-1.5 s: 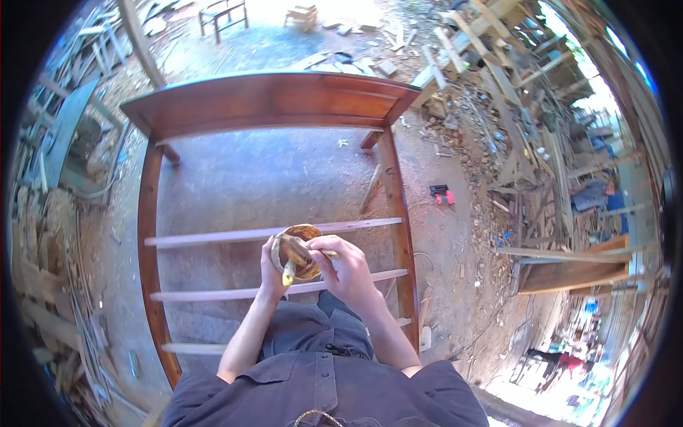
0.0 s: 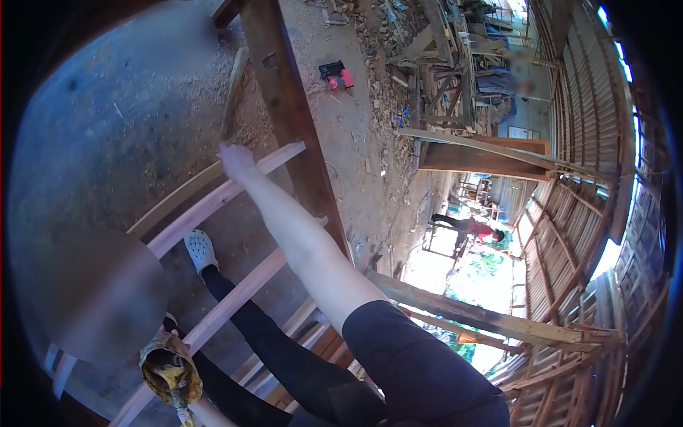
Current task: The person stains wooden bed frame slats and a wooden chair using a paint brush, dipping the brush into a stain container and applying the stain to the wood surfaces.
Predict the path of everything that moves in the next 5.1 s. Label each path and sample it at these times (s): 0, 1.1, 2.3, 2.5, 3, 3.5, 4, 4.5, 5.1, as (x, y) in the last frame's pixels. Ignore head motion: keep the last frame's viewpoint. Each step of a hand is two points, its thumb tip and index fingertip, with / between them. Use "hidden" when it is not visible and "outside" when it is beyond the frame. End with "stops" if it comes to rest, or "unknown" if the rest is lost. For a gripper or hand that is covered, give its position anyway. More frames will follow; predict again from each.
stain container: (171, 368) (175, 387) (179, 392) (176, 394) (163, 391) (171, 388) (183, 377) (152, 422) (153, 422)
wooden-handled paint brush: hidden hidden (283, 152) (224, 192) (103, 310) (189, 232) (278, 162) (142, 270) (120, 296)
yellow-handled paint brush: (178, 401) (188, 425) (192, 426) outside (177, 421) (181, 417) (189, 407) outside outside
left hand: (147, 357)/(141, 333) (144, 382)/(136, 342) (145, 385)/(144, 351) (151, 389)/(141, 358) (142, 375)/(134, 353) (154, 381)/(143, 356) (155, 367)/(159, 341) (124, 414)/(124, 392) (129, 414)/(125, 393)
right hand: (216, 155)/(223, 151) (249, 161)/(251, 158) (284, 148)/(285, 143) (226, 199)/(229, 189) (106, 315)/(103, 308) (197, 223)/(195, 221) (277, 169)/(278, 161) (137, 288)/(137, 277) (128, 298)/(126, 290)

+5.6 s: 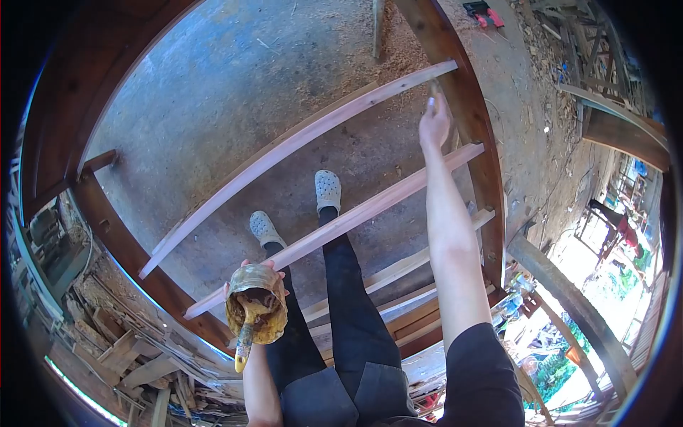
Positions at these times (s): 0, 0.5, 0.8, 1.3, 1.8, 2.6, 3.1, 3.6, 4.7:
stain container: (256, 303) (271, 303) (268, 302) (294, 295) (308, 293) (317, 286) (317, 285) (299, 292) (260, 324)
wooden-handled paint brush: (435, 94) (259, 196) (298, 156) (457, 99) (389, 118) (415, 106) (377, 118) (292, 177) (298, 161)
yellow-handled paint brush: (246, 333) (261, 336) (258, 338) (282, 331) (295, 331) (301, 323) (301, 323) (286, 330) (250, 356)
left hand: (225, 282)/(246, 258) (238, 282)/(261, 256) (238, 281)/(258, 253) (263, 267)/(288, 243) (282, 264)/(304, 240) (288, 253)/(316, 237) (286, 255)/(317, 237) (285, 270)/(293, 240) (232, 302)/(252, 281)
right hand: (437, 102)/(445, 92) (267, 215)/(259, 194) (313, 168)/(308, 157) (460, 109)/(461, 104) (395, 138)/(390, 129) (425, 122)/(422, 112) (373, 141)/(376, 130) (310, 188)/(306, 177) (294, 186)/(299, 172)

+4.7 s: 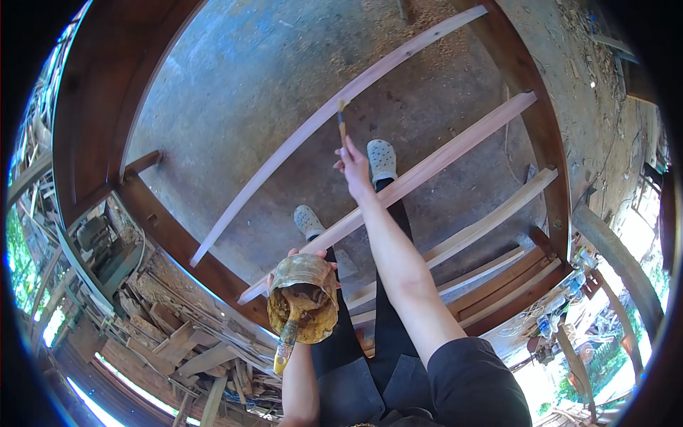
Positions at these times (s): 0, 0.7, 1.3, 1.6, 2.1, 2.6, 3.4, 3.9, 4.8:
stain container: (303, 298) (240, 329) (242, 327) (238, 330) (233, 331) (232, 331) (240, 341) (250, 350) (256, 352)
wooden-handled paint brush: (343, 124) (257, 218) (346, 133) (268, 197) (265, 205) (322, 145) (256, 211) (292, 171) (231, 231)
yellow-handled paint brush: (289, 334) (234, 352) (236, 349) (232, 351) (228, 353) (228, 352) (240, 360) (254, 367) (263, 369)
left hand: (271, 273)/(294, 248) (221, 314)/(231, 297) (221, 312)/(234, 294) (218, 314)/(228, 296) (215, 317)/(222, 300) (214, 318)/(222, 301) (223, 332)/(226, 315) (241, 343)/(237, 329) (252, 351)/(245, 336)
right hand: (341, 150)/(345, 136) (274, 228)/(271, 218) (347, 157)/(354, 155) (275, 220)/(279, 215) (285, 212)/(287, 210) (317, 170)/(328, 171) (271, 225)/(276, 220) (291, 188)/(304, 186) (243, 240)/(246, 233)

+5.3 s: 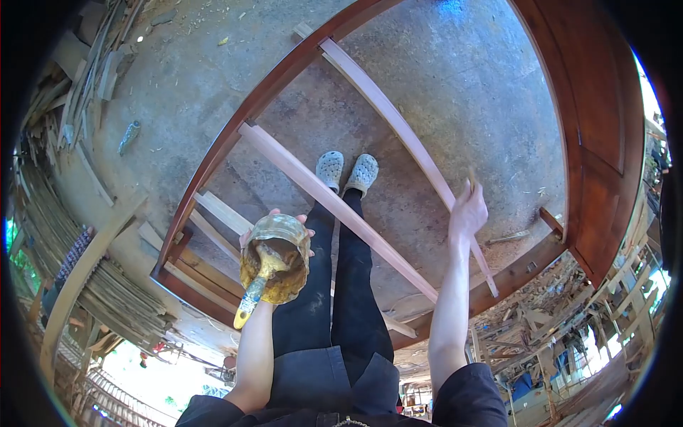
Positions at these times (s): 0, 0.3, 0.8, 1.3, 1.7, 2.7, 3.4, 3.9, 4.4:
stain container: (274, 258) (292, 259) (306, 266) (309, 262) (318, 254) (397, 295) (439, 314) (442, 314) (441, 306)
wooden-handled paint brush: (471, 179) (307, 126) (374, 219) (354, 205) (334, 191) hidden (434, 290) hidden hidden
yellow-handled paint brush: (256, 289) (273, 293) (287, 296) (286, 291) (294, 284) (386, 321) (436, 334) (439, 334) (439, 328)
left hand: (248, 227)/(277, 208) (265, 229)/(294, 209) (283, 234)/(314, 218) (298, 238)/(323, 215) (322, 232)/(341, 208) (415, 277)/(414, 262) (454, 300)/(454, 285) (455, 303)/(456, 284) (457, 297)/(454, 274)
right hand: (468, 182)/(473, 180) (331, 116)/(326, 125) (392, 213)/(390, 216) (384, 212)/(383, 213) (357, 183)/(351, 190) (415, 258)/(414, 255) (454, 282)/(451, 281) (438, 266)/(440, 265) (424, 257)/(425, 256)

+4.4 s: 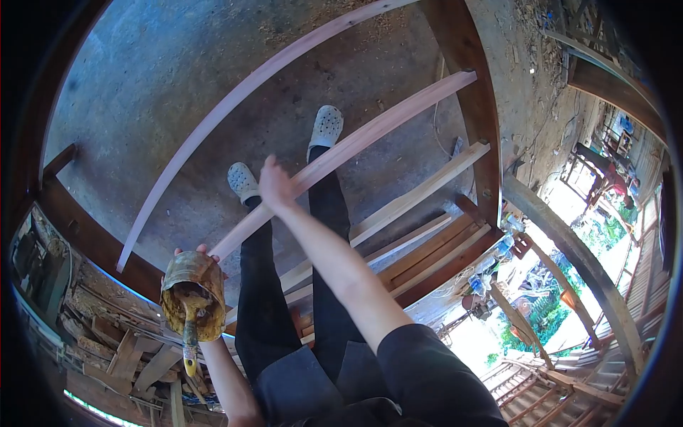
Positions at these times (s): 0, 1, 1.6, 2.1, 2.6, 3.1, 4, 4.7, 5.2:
stain container: (193, 296) (318, 207) (353, 196) (341, 213) (273, 262) (317, 232) (298, 241) (324, 259) (311, 264)
wooden-handled paint brush: hidden (364, 126) (446, 82) (387, 114) (350, 187) (458, 140) (341, 249) (483, 155) (360, 226)
yellow-handled paint brush: (190, 334) (311, 270) (350, 257) (332, 274) (257, 316) (306, 282) (283, 291) (313, 300) (297, 303)
left hand: (175, 281)/(177, 247) (268, 169)/(301, 137) (336, 154)/(331, 128) (329, 175)/(326, 142) (254, 231)/(269, 191) (301, 193)/(314, 171) (281, 199)/(304, 176) (304, 224)/(327, 204) (291, 230)/(315, 211)
right hand: (265, 171)/(271, 162) (330, 119)/(328, 110) (425, 49)/(421, 47) (356, 118)/(359, 110) (368, 158)/(366, 162) (457, 145)/(459, 144) (347, 228)/(349, 227) (473, 157)/(475, 155) (335, 210)/(336, 208)

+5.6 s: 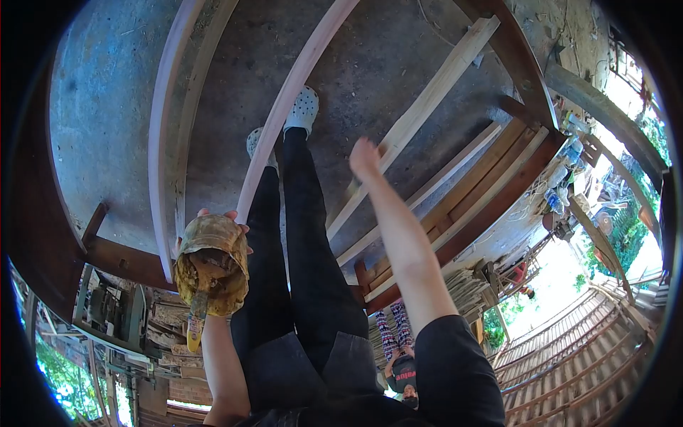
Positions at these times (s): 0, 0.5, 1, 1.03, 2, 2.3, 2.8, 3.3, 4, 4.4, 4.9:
stain container: (212, 265) (219, 274) (221, 279) (221, 278) (243, 282) (255, 289) (299, 300) (327, 294) (408, 167) (417, 190) (396, 272)
wooden-handled paint brush: (355, 184) (389, 118) (376, 133) (375, 134) (348, 165) (324, 202) (323, 219) (322, 233) (464, 65) (396, 122) (343, 284)
yellow-handled paint brush: (198, 307) (205, 318) (205, 316) (205, 316) (225, 314) (237, 318) (282, 327) (314, 319) (406, 199) (419, 218) (391, 285)
left hand: (179, 238)/(205, 209) (177, 247)/(209, 215) (190, 244)/(220, 222) (190, 245)/(220, 223) (222, 252)/(254, 236) (243, 264)/(271, 249) (318, 281)/(325, 262) (352, 268)/(356, 260) (426, 90)/(425, 111) (447, 132)/(435, 146) (423, 259)/(415, 246)
right hand: (359, 147)/(359, 145) (358, 119)/(357, 111) (316, 192)/(317, 191) (321, 190)/(321, 190) (311, 172)/(312, 163) (290, 202)/(294, 199) (318, 269)/(319, 269) (349, 230)/(344, 230) (477, 94)/(469, 84) (408, 146)/(398, 138) (357, 283)/(354, 281)

